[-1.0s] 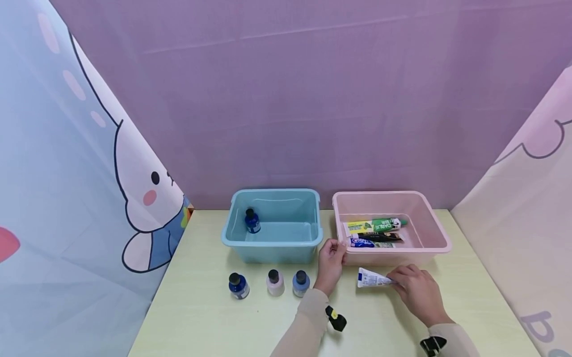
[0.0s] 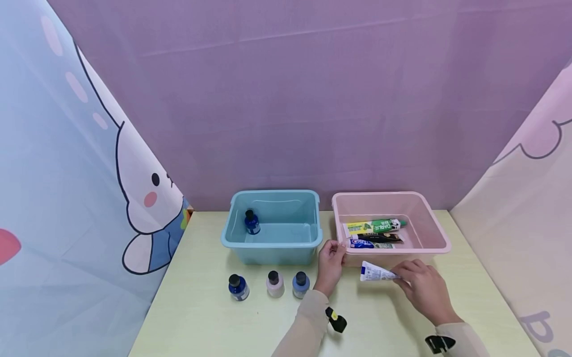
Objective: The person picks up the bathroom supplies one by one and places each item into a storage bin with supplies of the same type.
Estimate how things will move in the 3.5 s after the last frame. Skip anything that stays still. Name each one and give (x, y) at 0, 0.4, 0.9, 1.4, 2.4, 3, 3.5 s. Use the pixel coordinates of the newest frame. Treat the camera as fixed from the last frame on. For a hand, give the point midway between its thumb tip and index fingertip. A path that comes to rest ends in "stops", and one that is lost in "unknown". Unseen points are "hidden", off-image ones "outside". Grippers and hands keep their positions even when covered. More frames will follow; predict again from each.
white toothpaste tube: (379, 273) (380, 269) (381, 264) (383, 255) (381, 235) (378, 227) (376, 221)
right hand: (392, 278) (393, 276) (395, 268) (397, 259) (393, 238) (388, 229) (386, 224)

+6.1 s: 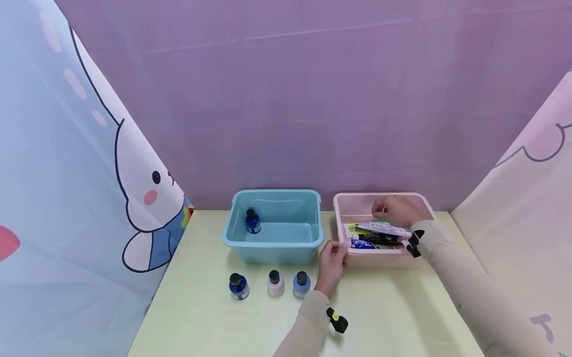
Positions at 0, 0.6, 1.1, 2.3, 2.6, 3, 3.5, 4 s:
left hand: (344, 244) (343, 254) (352, 284) (254, 274) (236, 273) (229, 273) (228, 275) (228, 278)
right hand: (372, 217) (361, 233) (353, 243) (320, 239) (319, 235) stops

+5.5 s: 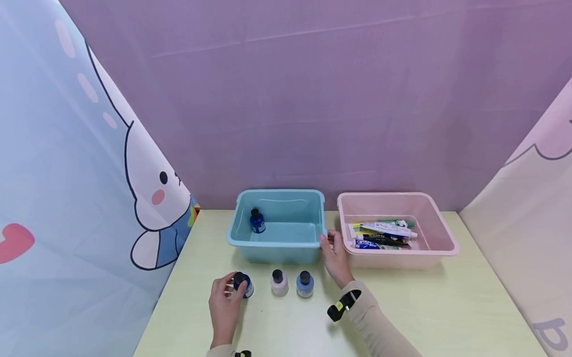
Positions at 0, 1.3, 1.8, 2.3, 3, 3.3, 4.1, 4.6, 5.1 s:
dark blue bottle with black cap: (243, 286) (242, 276) (241, 270) (241, 264) (242, 252) (243, 249) (246, 241) (251, 234) (255, 228)
left hand: (238, 278) (235, 267) (234, 261) (234, 255) (235, 243) (236, 239) (239, 230) (243, 223) (248, 216)

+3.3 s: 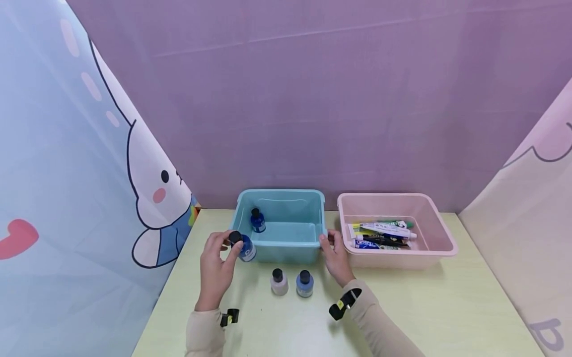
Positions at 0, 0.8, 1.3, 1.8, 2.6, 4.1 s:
dark blue bottle with black cap: (244, 247) (247, 239) (252, 232) (255, 226) (259, 223) (262, 218)
left hand: (237, 238) (240, 229) (244, 222) (249, 215) (256, 212) (260, 208)

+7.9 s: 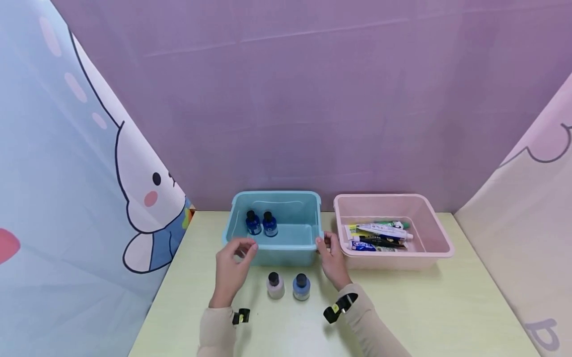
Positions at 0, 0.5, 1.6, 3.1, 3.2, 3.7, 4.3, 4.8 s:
pale pink bottle with black cap: (275, 286) (275, 286) (276, 285) (274, 284) (274, 284) (272, 280) (269, 274) (267, 269)
left hand: (254, 245) (265, 270) (276, 279) (272, 278) (271, 277) (268, 270) (265, 265) (264, 261)

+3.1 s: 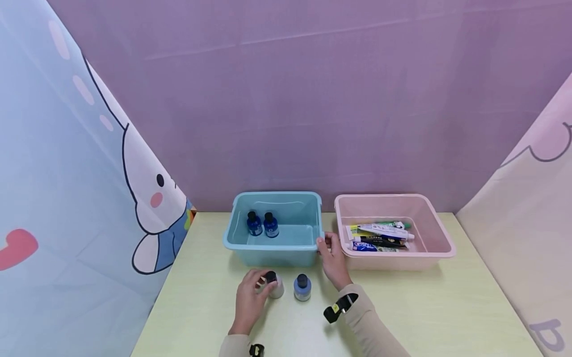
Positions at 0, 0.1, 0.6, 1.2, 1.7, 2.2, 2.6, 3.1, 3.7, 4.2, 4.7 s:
pale pink bottle with black cap: (275, 285) (275, 284) (273, 280) (270, 274) (268, 269) (266, 265) (266, 258) (264, 251) (265, 240) (269, 233) (270, 227)
left hand: (273, 278) (272, 277) (269, 270) (266, 265) (265, 261) (263, 257) (263, 250) (261, 242) (264, 230) (267, 223) (269, 217)

